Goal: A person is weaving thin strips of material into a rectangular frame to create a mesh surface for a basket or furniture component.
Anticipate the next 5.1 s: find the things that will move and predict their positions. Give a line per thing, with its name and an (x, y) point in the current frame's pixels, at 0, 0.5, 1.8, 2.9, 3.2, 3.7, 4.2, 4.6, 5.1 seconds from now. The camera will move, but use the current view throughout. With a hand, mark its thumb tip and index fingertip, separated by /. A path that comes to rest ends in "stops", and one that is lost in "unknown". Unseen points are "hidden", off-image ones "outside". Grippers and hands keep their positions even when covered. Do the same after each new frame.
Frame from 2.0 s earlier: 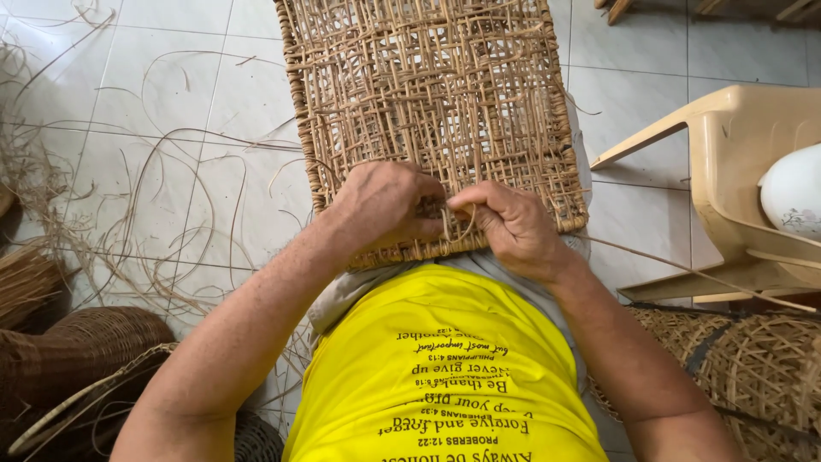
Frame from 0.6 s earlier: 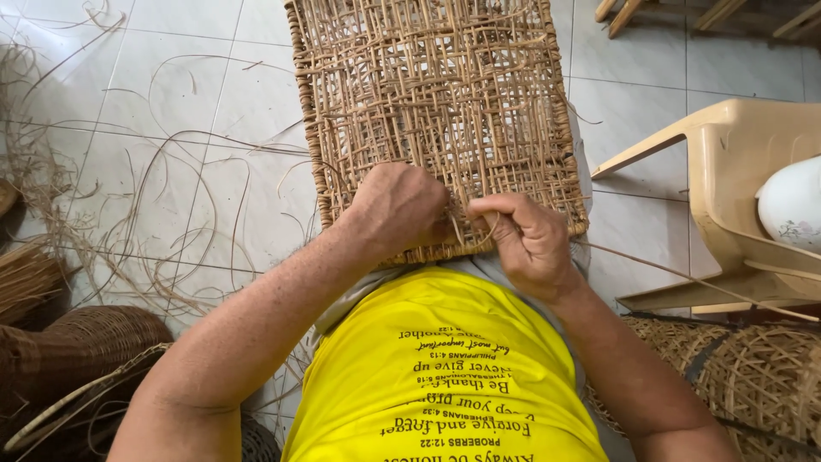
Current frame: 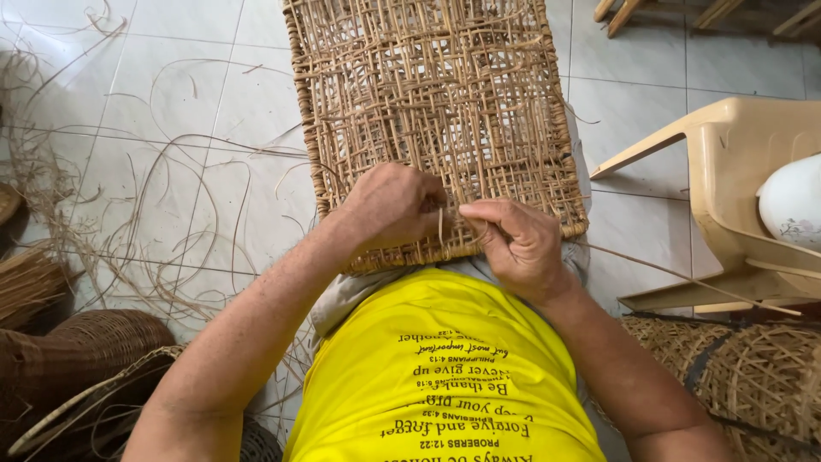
thin rattan weaving strip: (459, 231) (462, 236) (479, 202) (448, 213) (425, 191) (404, 86) (437, 100) (434, 140) (432, 125)
left hand: (445, 218)/(434, 206) (436, 205)/(435, 208) (437, 213)/(435, 217) (429, 195)/(427, 198) (402, 139)/(408, 142) outside outside (457, 267)/(407, 155) (454, 267)/(446, 218)
right hand: (470, 217)/(461, 213) (463, 211)/(450, 210) (462, 205)/(458, 193) (444, 210)/(436, 207) (442, 213)/(435, 211) (429, 217)/(425, 203) (430, 164)/(451, 176) (433, 152)/(453, 170) (429, 142)/(442, 157)

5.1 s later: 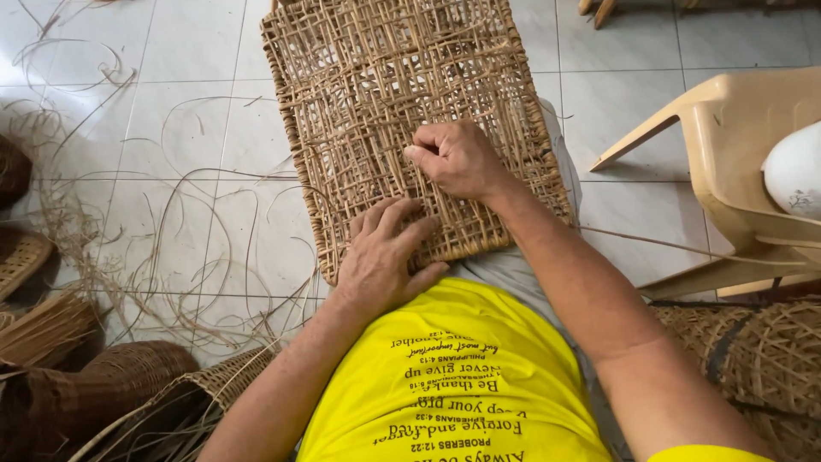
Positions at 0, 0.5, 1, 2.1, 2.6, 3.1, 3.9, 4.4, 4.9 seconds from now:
thin rattan weaving strip: (413, 135) (429, 92) (424, 109) (442, 164) (431, 159) (450, 151) (433, 181) (413, 206) (414, 203)
left hand: (446, 270)/(434, 223) (451, 278)/(439, 218) (417, 226)/(406, 182) (412, 230)/(403, 188) (412, 228)/(403, 189) (412, 228)/(404, 190) (411, 226)/(403, 184) (412, 204)/(395, 160) (419, 203)/(410, 163)
right hand: (412, 151)/(427, 164) (422, 102)/(419, 108) (434, 106)/(417, 85) (447, 155)/(438, 152) (427, 152)/(418, 151) (437, 147)/(428, 144) (427, 167)/(414, 170) (439, 200)/(423, 205) (442, 199)/(421, 206)

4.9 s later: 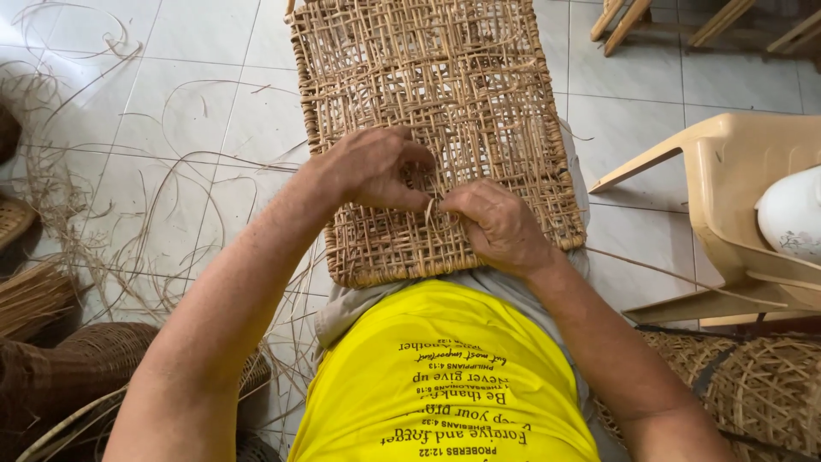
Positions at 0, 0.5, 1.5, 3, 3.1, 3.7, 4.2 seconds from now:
thin rattan weaving strip: (430, 207) (432, 190) (439, 99) (426, 117) (428, 111) (425, 110) (421, 119)
left hand: (435, 207)/(427, 167) (426, 165)/(421, 164) outside (435, 208)/(425, 168) (434, 207)/(425, 165) (431, 204)/(416, 157) (430, 204)/(416, 159)
right hand: (458, 206)/(437, 211) (452, 208)/(435, 211) (458, 172)/(444, 154) (423, 128)/(432, 141) (424, 127)/(433, 138) (425, 119)/(429, 126) (420, 129)/(426, 135)

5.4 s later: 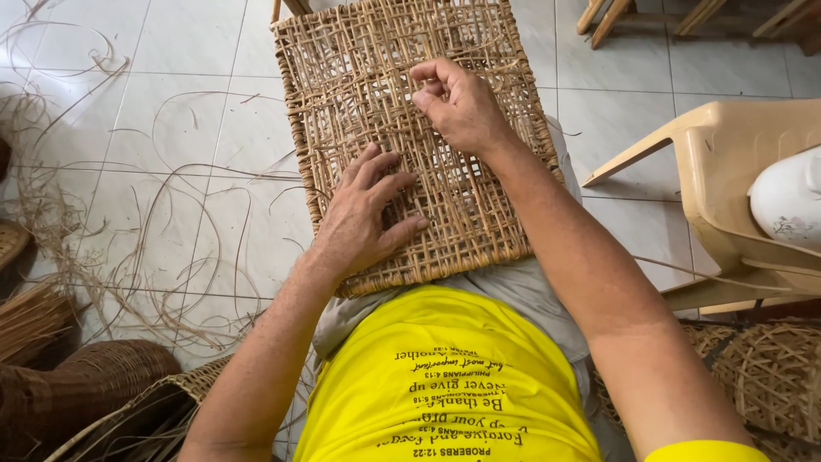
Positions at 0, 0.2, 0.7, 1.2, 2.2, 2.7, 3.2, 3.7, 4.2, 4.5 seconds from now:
thin rattan weaving strip: (416, 92) (408, 98) (415, 83) (407, 88) (424, 119) (426, 119) (422, 124) (425, 115) (428, 116) (424, 129)
left hand: (427, 222)/(418, 176) (427, 221)/(418, 175) (427, 222)/(416, 175) (426, 222)/(417, 175) (414, 176)/(404, 143) (411, 165)/(395, 140) stops
right hand: (417, 98)/(410, 78) (397, 102)/(398, 73) (410, 76)/(419, 66) (403, 85)/(392, 73) (433, 114)/(422, 115) (434, 110)/(423, 112) (419, 118)/(412, 123) (424, 108)/(414, 112) (424, 108)/(412, 111) (416, 120)/(407, 121)

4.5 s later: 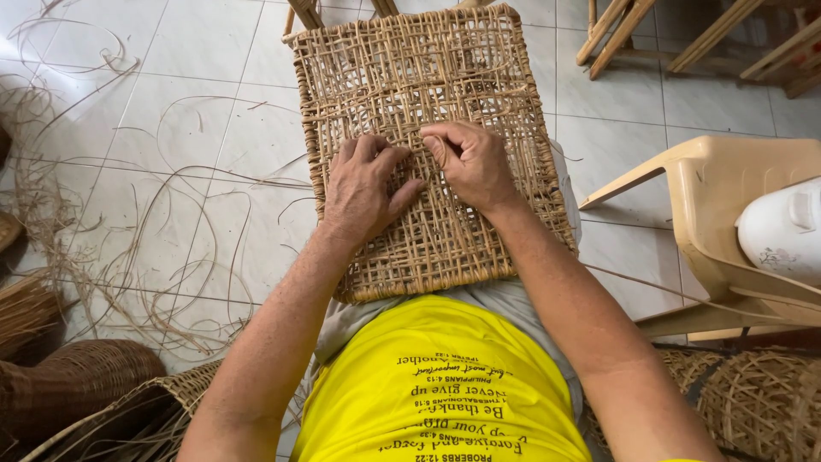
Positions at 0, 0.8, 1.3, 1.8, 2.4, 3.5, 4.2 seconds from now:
thin rattan weaving strip: (435, 144) (442, 139) (431, 152) (418, 145) (416, 134) (418, 102) (417, 90)
left hand: (421, 181)/(406, 155) (419, 183)/(406, 154) (420, 180)/(407, 152) (406, 131)/(405, 128) (413, 115)/(399, 116) (421, 80)/(407, 84) (411, 78)/(405, 77)
right hand: (428, 135)/(419, 136) (432, 133)/(424, 135) (421, 144)/(416, 142) (423, 157)/(420, 152) (420, 158)/(421, 150) (439, 141)/(425, 127) (439, 139)/(425, 127)

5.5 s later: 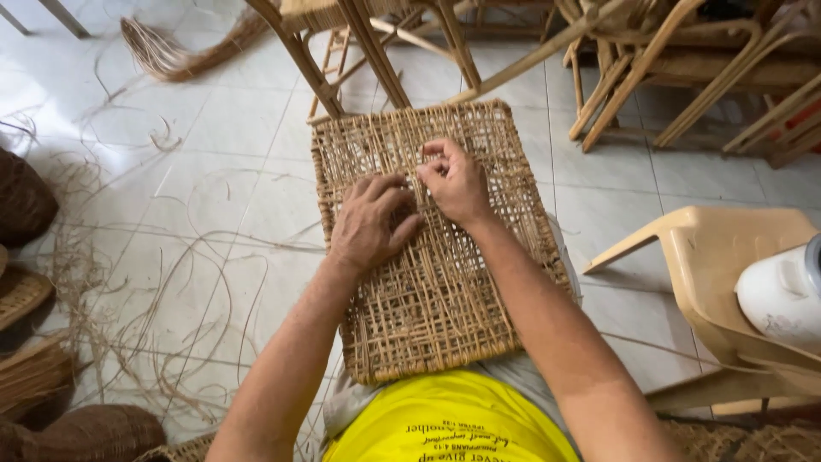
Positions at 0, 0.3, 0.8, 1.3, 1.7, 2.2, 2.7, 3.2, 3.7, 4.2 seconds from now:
rectangular woven rattan frame: (430, 231) (432, 233) (429, 231) (429, 228) (429, 228) (429, 229) (428, 228) (438, 238) (438, 235) (443, 209)
left hand: (420, 221)/(411, 202) (421, 220)/(413, 202) (420, 217)/(412, 202) (419, 219)/(412, 202) (420, 218)/(412, 202) (422, 217)/(413, 202) (421, 217)/(412, 202) (422, 265)/(422, 246) (379, 375)/(368, 302) (387, 231)/(382, 211)
right hand: (418, 171)/(424, 154) (423, 172)/(426, 163) (427, 174)/(415, 160) (432, 178)/(427, 168) (431, 180)/(426, 177) (429, 179)/(424, 178) (430, 175)/(418, 170) (507, 212)/(495, 189) (559, 255)/(560, 232) (555, 237)/(537, 247)

